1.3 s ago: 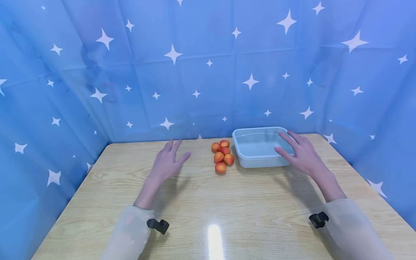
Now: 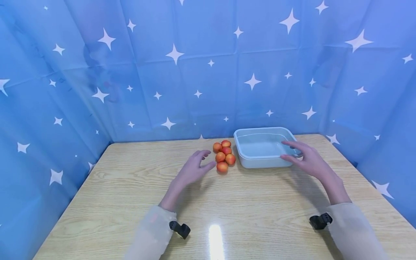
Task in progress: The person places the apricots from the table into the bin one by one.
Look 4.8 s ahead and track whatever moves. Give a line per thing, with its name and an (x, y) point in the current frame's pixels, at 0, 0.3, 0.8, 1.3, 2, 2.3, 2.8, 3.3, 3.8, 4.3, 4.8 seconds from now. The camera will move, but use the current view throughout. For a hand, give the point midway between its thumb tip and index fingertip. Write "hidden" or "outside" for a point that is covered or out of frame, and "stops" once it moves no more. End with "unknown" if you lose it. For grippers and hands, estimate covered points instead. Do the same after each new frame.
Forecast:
orange-red apricot: (222, 168) (222, 168) (223, 168) (222, 167) (224, 163) (227, 158) (231, 149) (241, 146) (252, 153) (267, 147) (267, 147)
left hand: (218, 157) (224, 160) (230, 164) (230, 165) (231, 161) (233, 157) (238, 148) (247, 147) (253, 146) (248, 145) (237, 141)

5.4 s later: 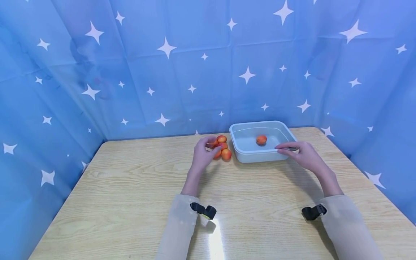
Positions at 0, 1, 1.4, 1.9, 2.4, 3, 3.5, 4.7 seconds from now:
orange-red apricot: (217, 154) (216, 153) (215, 150) (218, 142) (228, 140) (241, 144) (250, 147) (254, 138)
left hand: (225, 143) (224, 151) (222, 148) (225, 140) (235, 139) (247, 141) (251, 141) (237, 142)

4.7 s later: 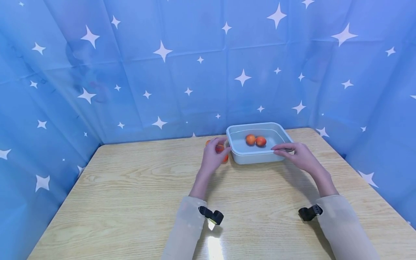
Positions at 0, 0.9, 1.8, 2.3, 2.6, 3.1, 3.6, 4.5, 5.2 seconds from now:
orange-red apricot: (224, 157) (222, 155) (221, 147) (226, 139) (232, 137) (240, 142) (238, 147) stops
left hand: (234, 144) (230, 154) (227, 146) (233, 138) (239, 137) (247, 142) (247, 142) (233, 135) (227, 141)

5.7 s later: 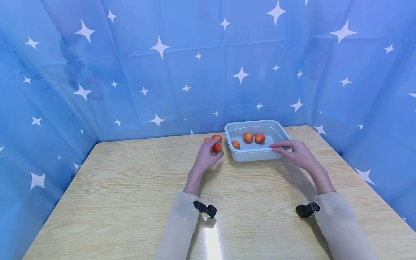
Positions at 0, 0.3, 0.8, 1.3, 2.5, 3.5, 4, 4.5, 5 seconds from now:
orange-red apricot: (218, 147) (218, 148) (216, 151) (215, 148) (229, 138) (244, 149) stops
left hand: (226, 146) (226, 148) (224, 149) (223, 147) (236, 136) (247, 140) (240, 133) (229, 130) (219, 135)

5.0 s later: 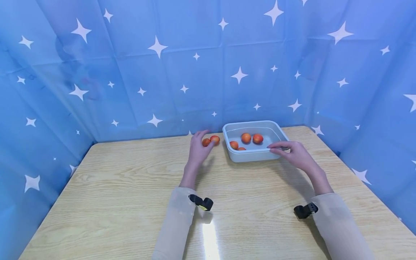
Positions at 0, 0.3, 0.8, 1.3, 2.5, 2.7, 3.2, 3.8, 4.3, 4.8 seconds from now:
orange-red apricot: (206, 142) (206, 142) (206, 144) (205, 146) (208, 135) (211, 135) (225, 135) (245, 145) (250, 150) hidden
left hand: (217, 136) (215, 139) (214, 144) (212, 144) (214, 134) (218, 133) (232, 133) (243, 137) (237, 133) (225, 132)

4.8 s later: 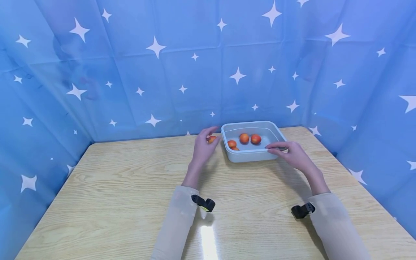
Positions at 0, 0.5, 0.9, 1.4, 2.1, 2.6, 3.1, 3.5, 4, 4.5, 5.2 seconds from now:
orange-red apricot: (213, 139) (213, 139) (213, 139) (214, 142) (214, 141) (214, 135) (220, 129) (232, 133) (242, 145) stops
left hand: (224, 132) (219, 137) (219, 138) (219, 141) (219, 140) (219, 135) (226, 130) (239, 134) (246, 138) (246, 138) (242, 138)

